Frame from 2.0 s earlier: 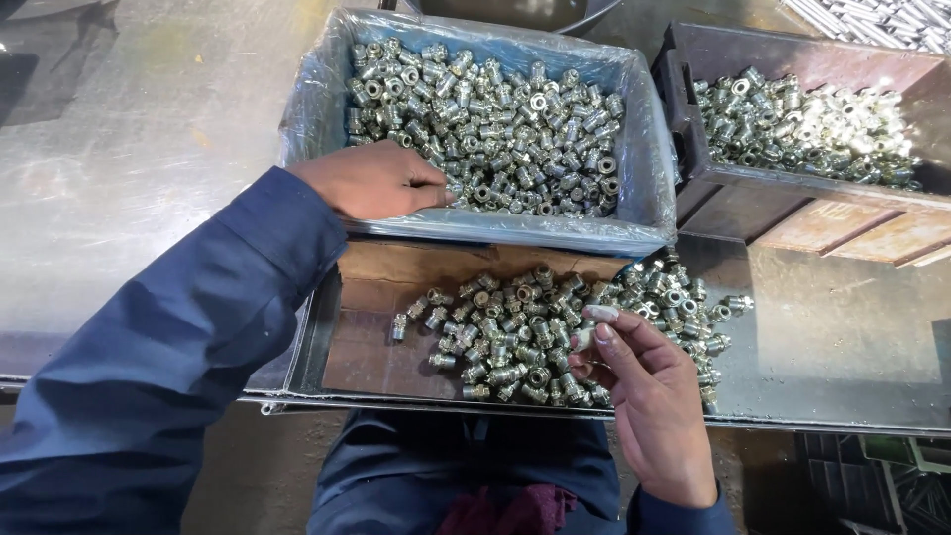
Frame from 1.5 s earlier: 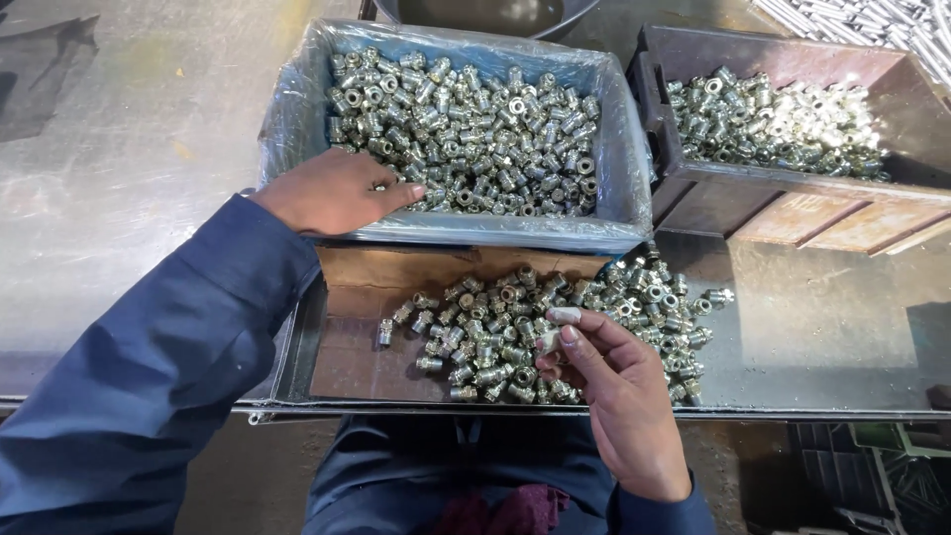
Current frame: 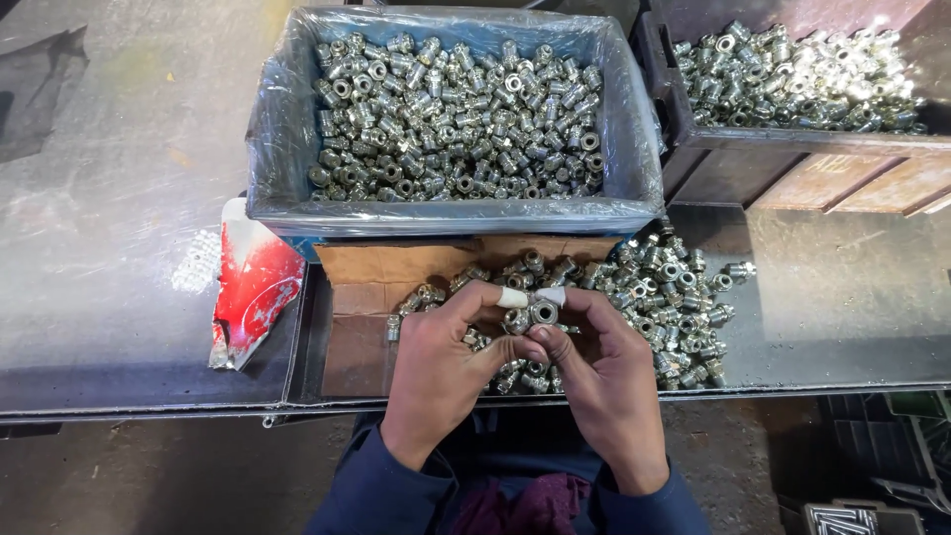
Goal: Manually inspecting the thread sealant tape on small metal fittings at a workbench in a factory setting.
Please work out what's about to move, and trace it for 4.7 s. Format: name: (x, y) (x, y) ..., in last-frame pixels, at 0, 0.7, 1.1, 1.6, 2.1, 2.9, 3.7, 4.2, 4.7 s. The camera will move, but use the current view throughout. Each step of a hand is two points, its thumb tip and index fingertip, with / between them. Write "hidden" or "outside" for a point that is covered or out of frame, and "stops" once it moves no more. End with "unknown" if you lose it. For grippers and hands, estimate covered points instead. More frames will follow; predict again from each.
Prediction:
left hand: (549, 350)/(521, 310) (517, 346)/(520, 300) (509, 333)/(521, 295) (521, 328)/(527, 286) (504, 315)/(519, 277) (514, 308)/(526, 270) (438, 167)/(419, 110) (447, 197)/(426, 152) (438, 198)/(427, 177)
right hand: (540, 329)/(542, 302) (556, 345)/(557, 296) (555, 340)/(557, 295) (542, 332)/(557, 283) (561, 321)/(565, 287) (565, 318)/(560, 277) (545, 358)/(556, 286) (550, 346)/(556, 293) (551, 345)/(544, 294)

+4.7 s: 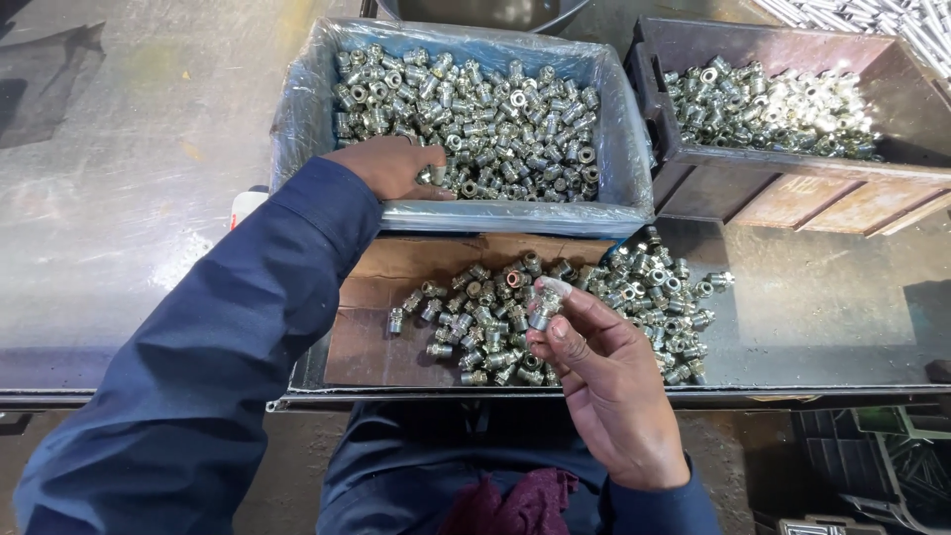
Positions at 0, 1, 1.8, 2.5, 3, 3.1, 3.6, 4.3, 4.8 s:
small threaded metal fitting: hidden hidden (492, 213) (508, 267) (518, 301) (525, 306) (533, 304) stops
left hand: (445, 199)/(435, 180) (414, 182)/(443, 175) (524, 220)/(519, 230) (506, 268)/(528, 290) (542, 320)/(527, 264) (546, 331)/(532, 269) (531, 317)/(533, 274) (523, 304)/(529, 269) (530, 309)/(534, 287)
right hand: (553, 328)/(546, 285) (613, 308)/(594, 280) (511, 283)/(521, 226) (564, 283)/(563, 281) (546, 320)/(564, 276) (542, 325)/(555, 276) (557, 326)/(567, 279) (566, 321)/(572, 282) (558, 318)/(561, 281)

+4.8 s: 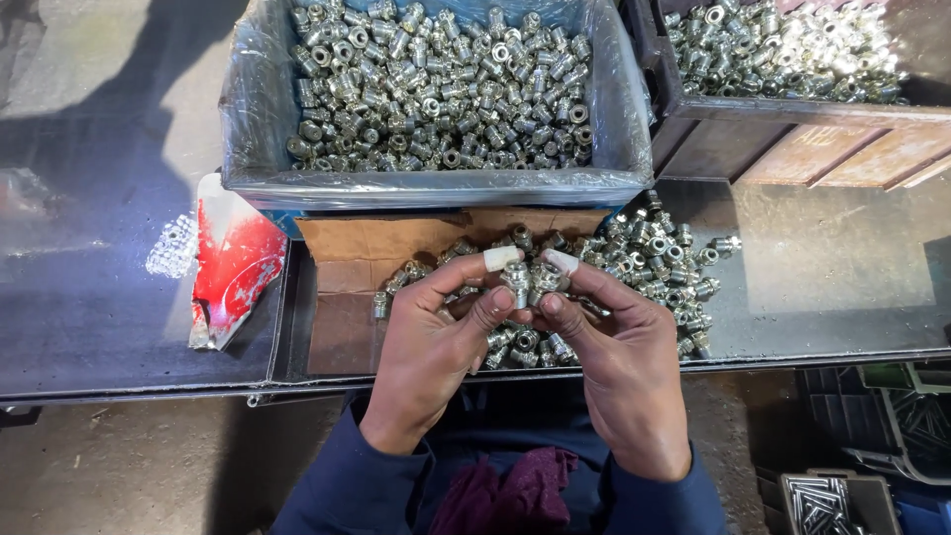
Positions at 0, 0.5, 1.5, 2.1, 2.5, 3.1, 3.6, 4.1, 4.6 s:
small threaded metal fitting: hidden hidden (592, 270) (558, 283) (539, 287) (539, 291) (534, 288) hidden hidden
left hand: (512, 296)/(518, 269) (512, 263)/(524, 244) (470, 127)/(440, 84) (409, 179)/(381, 114) (404, 182)/(388, 111) (399, 180)/(389, 120) (401, 172)/(404, 132) (428, 118)/(403, 85) (521, 306)/(532, 298)
right hand: (544, 303)/(549, 261) (559, 277)/(547, 251) (598, 291)/(602, 254) (552, 307)/(566, 253) (547, 302)/(536, 254) (544, 312)/(542, 261) (548, 308)/(545, 268) (568, 286)/(557, 242) (530, 307)/(531, 271)

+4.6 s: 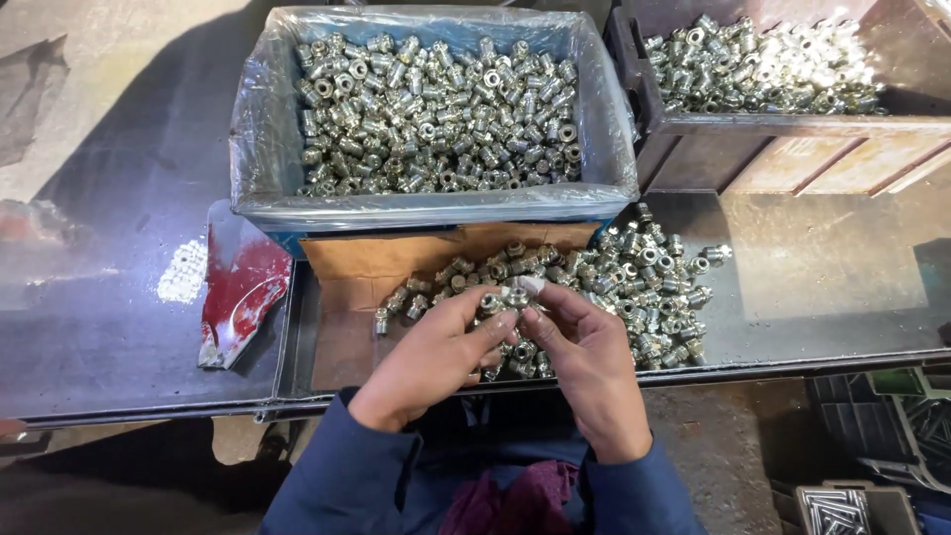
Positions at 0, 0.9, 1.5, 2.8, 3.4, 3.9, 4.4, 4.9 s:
small threaded metal fitting: (492, 303) (506, 303) (512, 298) (516, 291) (509, 249) hidden hidden hidden
small threaded metal fitting: (517, 297) (530, 296) (538, 295) (542, 291) (532, 251) hidden hidden hidden
small threaded metal fitting: hidden hidden hidden hidden hidden (488, 273) (502, 288) (510, 292)
small threaded metal fitting: hidden hidden hidden hidden hidden (519, 288) (535, 292) (541, 295)
left hand: (513, 316)/(524, 308) (530, 325)/(516, 269) (511, 310)/(515, 269) (506, 294)/(517, 280) (483, 247)/(494, 234) (498, 273)/(500, 238) (534, 311)/(519, 272) (507, 308)/(504, 263)
right hand: (523, 317)/(523, 283) (524, 321)/(541, 276) (546, 311)/(545, 269) (555, 309)/(556, 271) (548, 278)/(549, 245) (516, 300)/(515, 293) (532, 310)/(535, 272) (544, 315)/(556, 278)

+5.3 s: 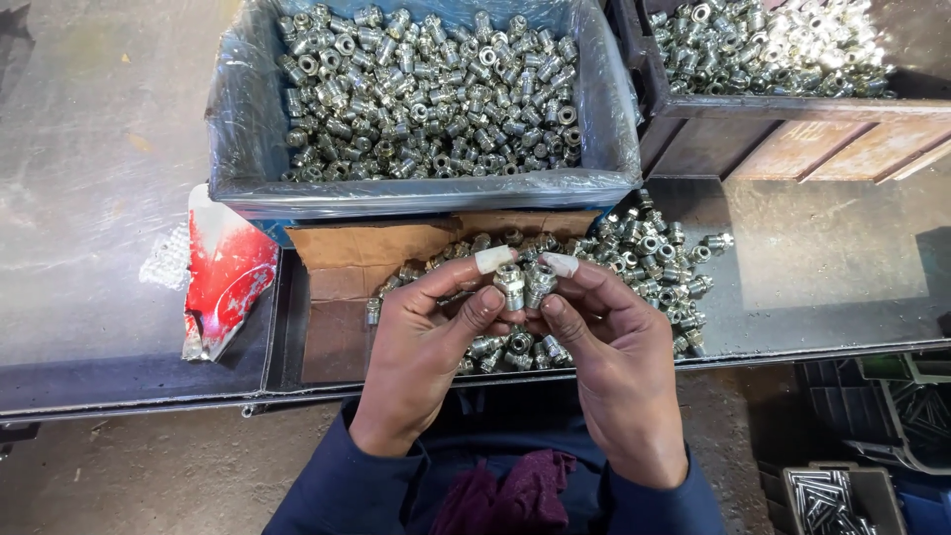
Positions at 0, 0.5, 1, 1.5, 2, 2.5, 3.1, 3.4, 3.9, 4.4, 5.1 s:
left hand: (500, 294)/(513, 270) (508, 296)/(513, 251) (498, 291)/(521, 273) (500, 275)/(517, 251) (398, 150)/(363, 137) (387, 184)/(381, 159) (400, 154)/(382, 123) (491, 231)/(470, 248) (483, 273)/(495, 290) (488, 309)/(498, 280) (500, 316)/(495, 274)
right hand: (547, 303)/(551, 261) (537, 305)/(549, 258) (551, 305)/(553, 265) (557, 283)/(542, 256) (572, 289)/(560, 256) (598, 296)/(585, 271) (581, 298)/(566, 271) (496, 309)/(498, 254) (507, 307)/(509, 286) (514, 308)/(535, 282) (505, 318)/(517, 272)

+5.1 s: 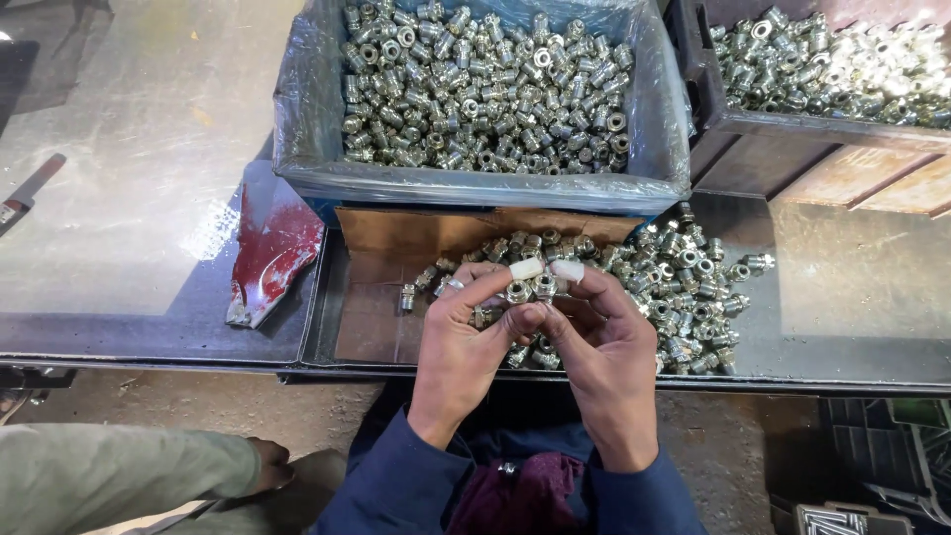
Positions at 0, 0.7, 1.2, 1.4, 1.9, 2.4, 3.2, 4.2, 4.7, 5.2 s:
small threaded metal fitting: (519, 291) (533, 284) (532, 285) (532, 287) (542, 266) hidden hidden hidden hidden hidden
small threaded metal fitting: (545, 287) (556, 282) (556, 280) (557, 282) (564, 261) hidden hidden hidden hidden hidden
small threaded metal fitting: (508, 468) (508, 468) (508, 468) (508, 468) (508, 468) (508, 468) hidden (543, 298) (559, 296) (559, 285)
small threaded metal fitting: hidden hidden hidden hidden hidden (537, 296) (595, 276) (570, 287) (580, 289) (580, 285)
left hand: (539, 310)/(535, 269) (531, 295)/(534, 252) (522, 290)/(529, 251) (521, 287)/(527, 254) (535, 264)/(537, 238) (519, 253)/(535, 212) (510, 474)/(521, 465) (552, 325)/(533, 279) (545, 297)/(555, 267) (544, 295)/(549, 257)
right hand: (542, 312)/(557, 269) (561, 304)/(569, 262) (557, 300)/(565, 257) (563, 300)/(570, 261) (576, 275)/(569, 241) (526, 309)/(527, 278) (575, 298)/(591, 247) (558, 313)/(572, 266) (584, 310)/(589, 269) (577, 312)/(593, 272)

